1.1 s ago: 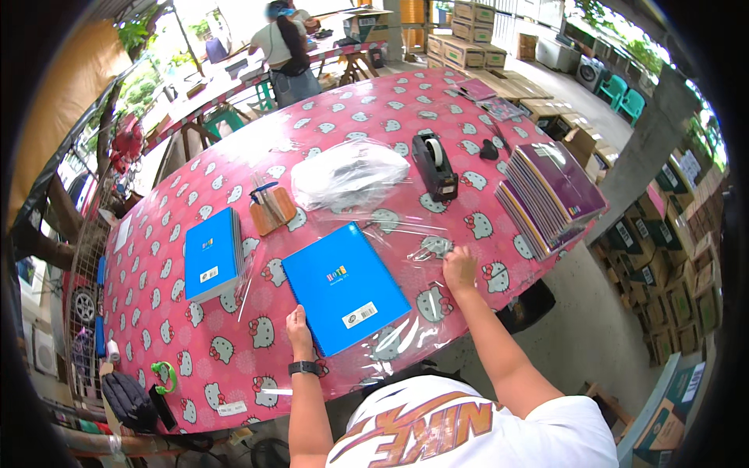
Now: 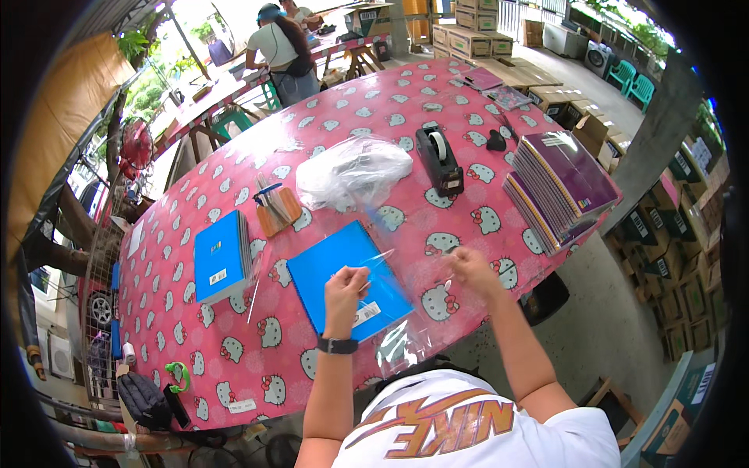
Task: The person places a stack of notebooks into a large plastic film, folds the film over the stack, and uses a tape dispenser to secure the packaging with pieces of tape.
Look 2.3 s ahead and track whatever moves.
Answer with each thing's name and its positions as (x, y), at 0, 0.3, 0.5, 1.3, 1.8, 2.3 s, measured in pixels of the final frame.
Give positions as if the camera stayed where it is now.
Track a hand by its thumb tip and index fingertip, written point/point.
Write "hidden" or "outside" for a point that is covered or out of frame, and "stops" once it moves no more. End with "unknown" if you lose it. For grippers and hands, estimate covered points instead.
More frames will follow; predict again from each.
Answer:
clear plastic film sheet: (400, 284) (355, 300) (343, 303) (344, 307) (351, 308) (344, 307)
left hand: (366, 269)/(368, 276) (346, 315)/(339, 317) (345, 313)/(302, 302) (325, 315)/(304, 309) (309, 308)/(309, 301) (312, 306)/(311, 301)
right hand: (448, 259)/(451, 265) (423, 274)/(425, 257) (375, 302)/(384, 254) (379, 282)/(388, 267) (377, 282)/(385, 270) (368, 288)/(371, 258)

